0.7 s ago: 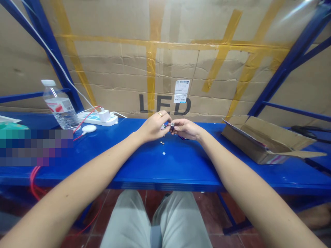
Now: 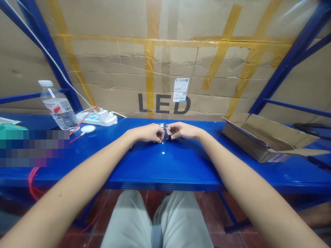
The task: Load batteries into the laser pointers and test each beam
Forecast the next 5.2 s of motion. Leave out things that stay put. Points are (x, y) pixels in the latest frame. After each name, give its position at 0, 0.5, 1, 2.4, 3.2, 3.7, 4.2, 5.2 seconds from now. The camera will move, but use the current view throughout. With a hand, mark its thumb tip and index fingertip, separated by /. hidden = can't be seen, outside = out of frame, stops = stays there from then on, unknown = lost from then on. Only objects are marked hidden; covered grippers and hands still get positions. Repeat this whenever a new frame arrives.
purple laser pointer: (169, 134) (170, 134) (169, 134) (170, 132) (150, 111) (150, 113) (160, 122) (161, 123)
purple pointer's end cap: hidden hidden hidden hidden (146, 135) (155, 129) (165, 122) (167, 124)
button cell battery: (161, 142) (169, 131) hidden hidden hidden hidden hidden hidden
left hand: (160, 141)/(161, 143) (167, 130)/(169, 130) (167, 131)/(170, 132) (167, 128)/(171, 129) (150, 107)/(151, 107) (155, 115)/(156, 112) (164, 124)/(165, 123) (166, 124)/(166, 124)
right hand: (172, 140)/(169, 135) (172, 138)/(169, 133) (172, 138)/(168, 132) (172, 137)/(170, 131) (156, 131)/(153, 129) (157, 138)/(153, 141) (165, 122)/(166, 121) (169, 126)/(172, 132)

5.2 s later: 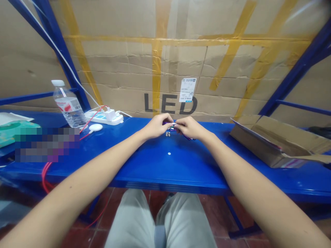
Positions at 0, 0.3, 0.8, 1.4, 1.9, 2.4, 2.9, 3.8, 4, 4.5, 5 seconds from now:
purple laser pointer: (168, 123) (169, 125) (171, 125) (172, 126) (171, 126) (171, 126) (173, 128) (173, 124) (171, 122) (170, 122) (168, 122)
metal keychain clasp: hidden hidden (189, 136) (189, 136) (189, 136) (189, 136) (189, 136) (189, 136) (189, 136) (186, 137) (179, 128)
left hand: (173, 124)/(173, 124) (173, 125)/(173, 126) (173, 127)/(174, 129) (174, 127)/(173, 129) (176, 127)/(176, 128) (177, 129)/(176, 128) (176, 129)/(174, 131) (174, 125)/(175, 125) (171, 124)/(174, 123) stops
right hand: (175, 126)/(179, 132) (173, 128)/(178, 133) (175, 128)/(181, 133) (176, 131)/(181, 135) (175, 131)/(180, 134) (177, 131)/(181, 134) (177, 132)/(181, 135) (177, 126)/(182, 130) (185, 128)/(187, 130) (186, 139)/(186, 138) (178, 127)/(177, 126)

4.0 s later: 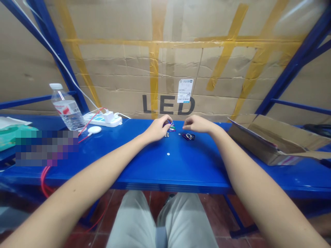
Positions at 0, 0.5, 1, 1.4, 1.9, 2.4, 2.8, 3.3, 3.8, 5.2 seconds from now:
metal keychain clasp: (186, 136) (184, 137) (177, 129) (174, 127) (173, 126) hidden hidden hidden hidden hidden
left hand: (170, 125)/(172, 124) (168, 124)/(172, 123) (168, 124)/(171, 122) (170, 125)/(173, 124) (170, 125)/(173, 124) (167, 123)/(173, 119) (169, 123)/(174, 122) (170, 123)/(174, 122) (165, 117)/(165, 115) (151, 101)/(168, 108)
right hand: (183, 129)/(185, 130) (185, 139)/(185, 138) (176, 128)/(175, 127) (171, 129)/(171, 128) (171, 126)/(174, 127) (175, 123)/(173, 129) (175, 123)/(170, 127) (175, 123)/(170, 126) (176, 123)/(171, 124) (173, 126)/(177, 131)

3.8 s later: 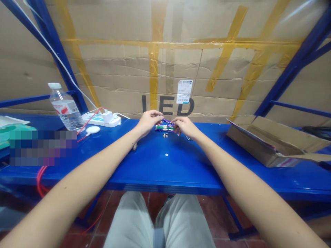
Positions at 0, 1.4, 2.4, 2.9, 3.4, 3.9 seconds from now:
left hand: (164, 117)/(164, 116) (150, 101)/(167, 109) (151, 102)/(167, 112) stops
right hand: (175, 124)/(170, 125) (171, 126)/(176, 131) (172, 126)/(177, 131) stops

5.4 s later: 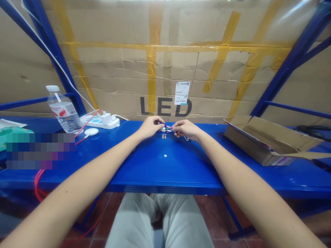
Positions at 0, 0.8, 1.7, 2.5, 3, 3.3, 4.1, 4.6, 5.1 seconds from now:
purple laser pointer: (168, 127) (168, 124) (164, 121) (162, 125) stops
silver laser pointer: hidden hidden (135, 146) (135, 146) (135, 146) (135, 146) (171, 136) stops
left hand: (164, 125)/(165, 124) (164, 127)/(163, 126) (157, 122)/(161, 122) (150, 123)/(153, 123) (132, 136)/(136, 137) (134, 139)/(136, 140) (154, 140)/(156, 141) (138, 142)/(132, 139) (145, 143)/(143, 144)
right hand: (172, 130)/(172, 128) (172, 127)/(174, 123) (171, 121)/(168, 120) (174, 122)/(171, 122) (146, 144)/(141, 140) (135, 159)/(131, 147) (174, 138)/(170, 134) (175, 142)/(173, 142) (176, 142)/(173, 140)

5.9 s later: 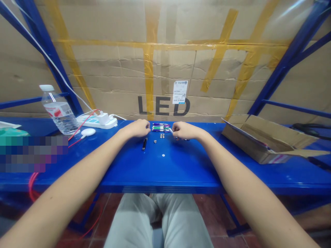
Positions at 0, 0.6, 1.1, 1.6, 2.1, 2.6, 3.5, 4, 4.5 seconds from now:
left hand: (150, 131)/(148, 133) (156, 142)/(158, 142) (153, 134)/(162, 137) (152, 133)/(163, 135) (151, 131)/(157, 132) (151, 133)/(152, 135) (167, 131)/(169, 132) (163, 129)/(167, 129) (158, 136)/(160, 138)
right hand: (175, 136)/(174, 135) (173, 137)/(170, 132) (172, 133)/(171, 130) (172, 136)/(169, 132) (172, 137)/(168, 133) (170, 139)/(166, 135) (170, 135)/(168, 132) (171, 135)/(169, 132) (172, 137)/(169, 134)

